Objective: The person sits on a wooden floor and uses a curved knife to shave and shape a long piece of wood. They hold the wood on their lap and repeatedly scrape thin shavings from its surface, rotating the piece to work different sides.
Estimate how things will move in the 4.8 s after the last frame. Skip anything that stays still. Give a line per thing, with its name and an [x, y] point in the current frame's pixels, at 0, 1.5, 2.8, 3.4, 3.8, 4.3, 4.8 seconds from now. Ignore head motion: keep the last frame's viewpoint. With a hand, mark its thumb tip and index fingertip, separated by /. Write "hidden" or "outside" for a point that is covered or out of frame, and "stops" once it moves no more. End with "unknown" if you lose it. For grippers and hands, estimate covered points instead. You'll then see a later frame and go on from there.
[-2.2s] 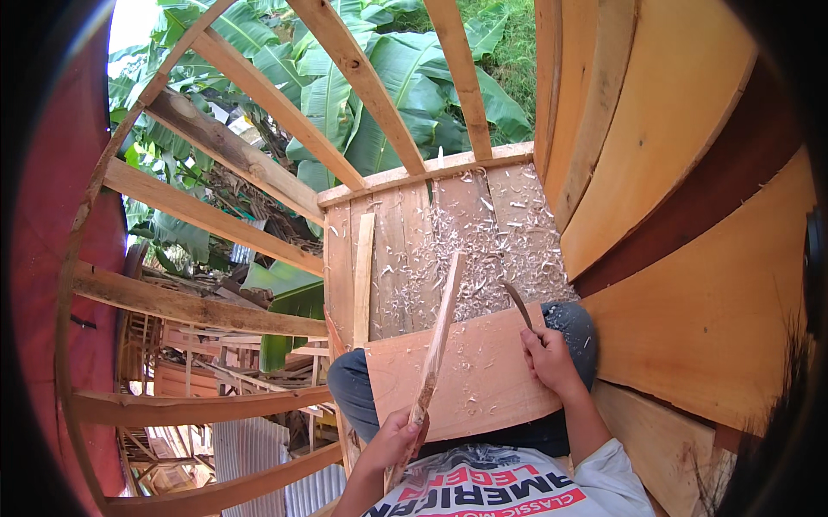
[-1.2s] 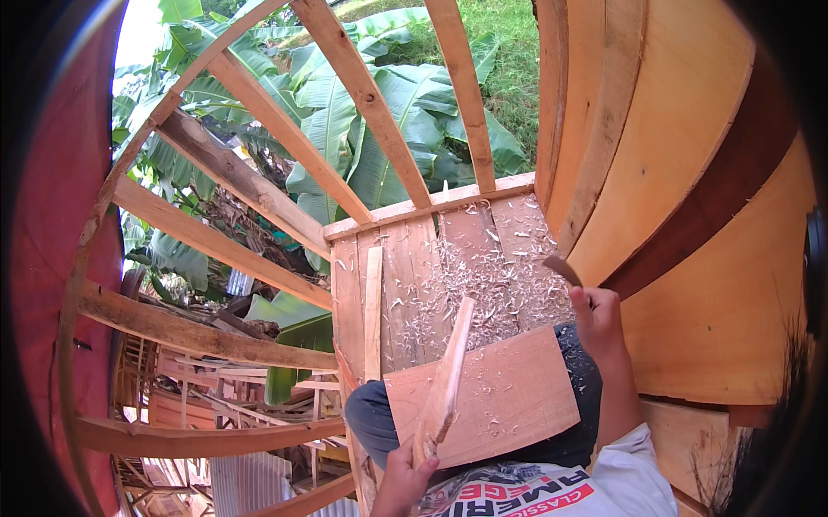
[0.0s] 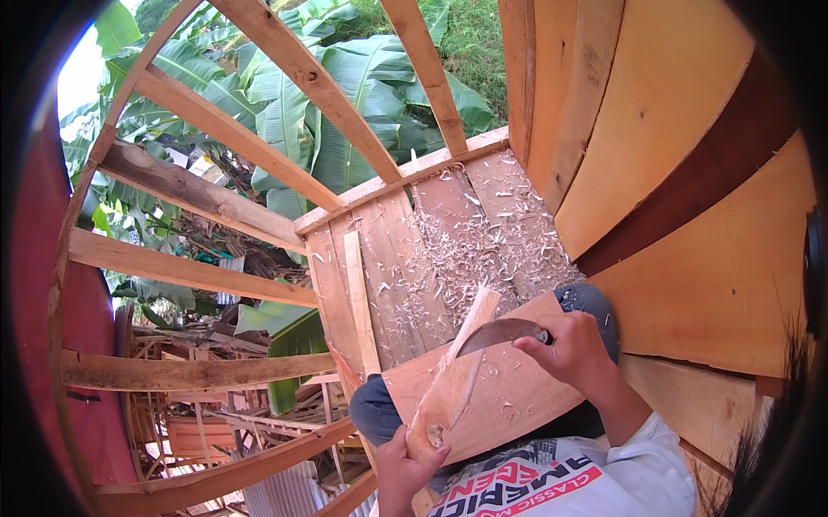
curved knife: [510, 330] [494, 397] [513, 357] [510, 379] [530, 323] [508, 383] [504, 400]
long tapered wood piece with a knot: [446, 388] [461, 452] [471, 453] [470, 452] [478, 454] stops
left hand: [446, 449]/[425, 428] [463, 498]/[438, 490] [465, 501]/[445, 491] stops
right hand: [513, 348]/[537, 334] [501, 404]/[534, 398] [521, 370]/[555, 364] [515, 388]/[548, 378] [531, 350]/[568, 350] [515, 392]/[550, 385] [510, 407]/[547, 396]

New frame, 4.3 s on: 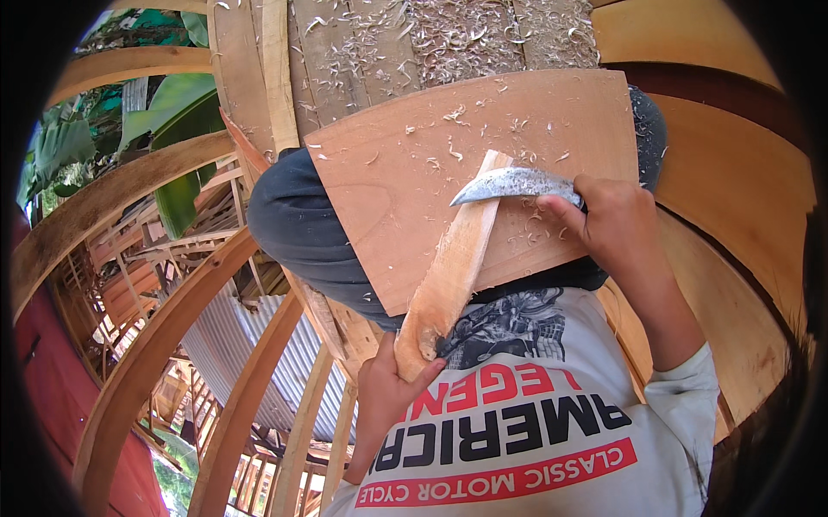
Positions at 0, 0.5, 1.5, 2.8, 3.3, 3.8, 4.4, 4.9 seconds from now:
curved knife: [524, 184] [516, 211] [494, 217] [587, 123] [535, 126] [592, 105] [574, 87] [583, 82]
long tapered wood piece with a knot: [444, 284] [448, 287] [442, 284] [453, 281] [434, 274] [495, 94] outside outside
left hand: [442, 361]/[410, 341] [446, 364]/[411, 345] [431, 360]/[427, 330] [421, 366]/[446, 342] [415, 361]/[430, 344] [519, 297]/[482, 246] [578, 184]/[526, 172] [575, 187]/[489, 70]
right hand: [542, 203]/[584, 207] [532, 227]/[580, 223] [509, 232]/[561, 223] [605, 139]/[628, 160] [558, 156]/[568, 169] [571, 128]/[574, 152] [557, 121]/[570, 142] [563, 118]/[572, 137]

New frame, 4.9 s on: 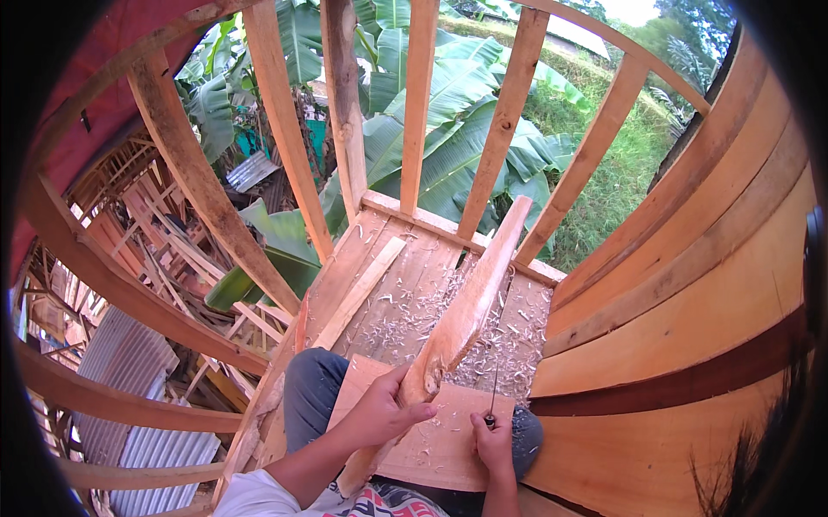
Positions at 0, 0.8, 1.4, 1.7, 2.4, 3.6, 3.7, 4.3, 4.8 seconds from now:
curved knife: [493, 398] [495, 397] [494, 397] [496, 400] [415, 437] [401, 466] [432, 442] [409, 464] [470, 441]
long tapered wood piece with a knot: [449, 339] [451, 340] [466, 352] [456, 372] [378, 450] [379, 458] [379, 459] [386, 461] [387, 464]
left hand: [439, 410]/[435, 371] [437, 424]/[427, 373] [429, 426]/[411, 384] [416, 437]/[394, 402] [348, 492]/[331, 475] [350, 498]/[333, 480] stops
right hand: [472, 415]/[473, 426] [475, 414]/[476, 425] [473, 414]/[474, 427] [475, 414]/[476, 425] [434, 462]/[437, 459] [414, 467]/[437, 473] [442, 450]/[462, 461] [415, 470]/[443, 476] [458, 453]/[479, 468]

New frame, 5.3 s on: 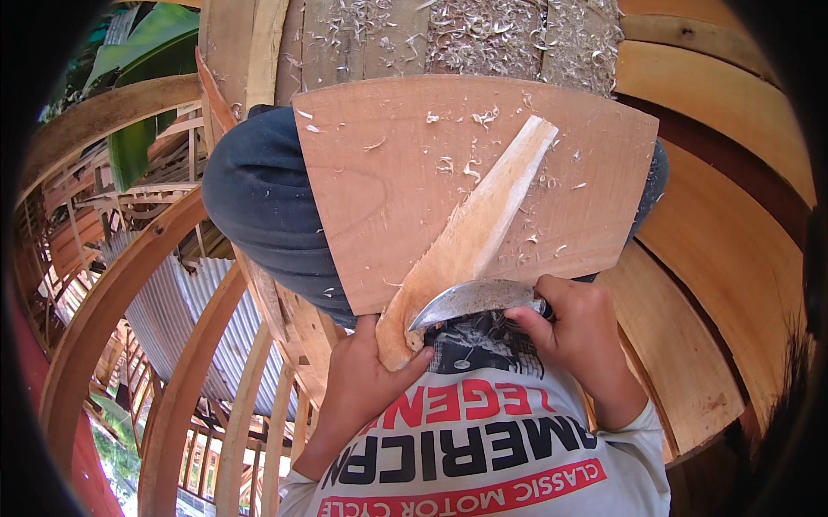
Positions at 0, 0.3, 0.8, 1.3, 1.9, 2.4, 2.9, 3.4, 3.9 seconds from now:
curved knife: [486, 296] [496, 284] [575, 228] [474, 258] [556, 180] [445, 259] [611, 80] [445, 242] [461, 203]
long tapered wood piece with a knot: [459, 252] [458, 248] [459, 251] [434, 236] [431, 244] [419, 238] [423, 254] [417, 230] [416, 240]
left hand: [428, 354]/[389, 309] [429, 351]/[389, 310] [428, 353]/[396, 317] [409, 351]/[407, 339] [385, 351]/[406, 344] [370, 340]/[404, 348] [373, 348]/[404, 349] [360, 326]/[404, 337] [363, 316]/[405, 334]
right hand: [503, 316]/[543, 309] [512, 299]/[557, 293] [579, 257]/[607, 269] [491, 273]/[545, 255] [573, 208]/[601, 221] [464, 274]/[516, 254] [598, 134]/[622, 159] [472, 259]/[519, 241] [480, 220]/[543, 208]

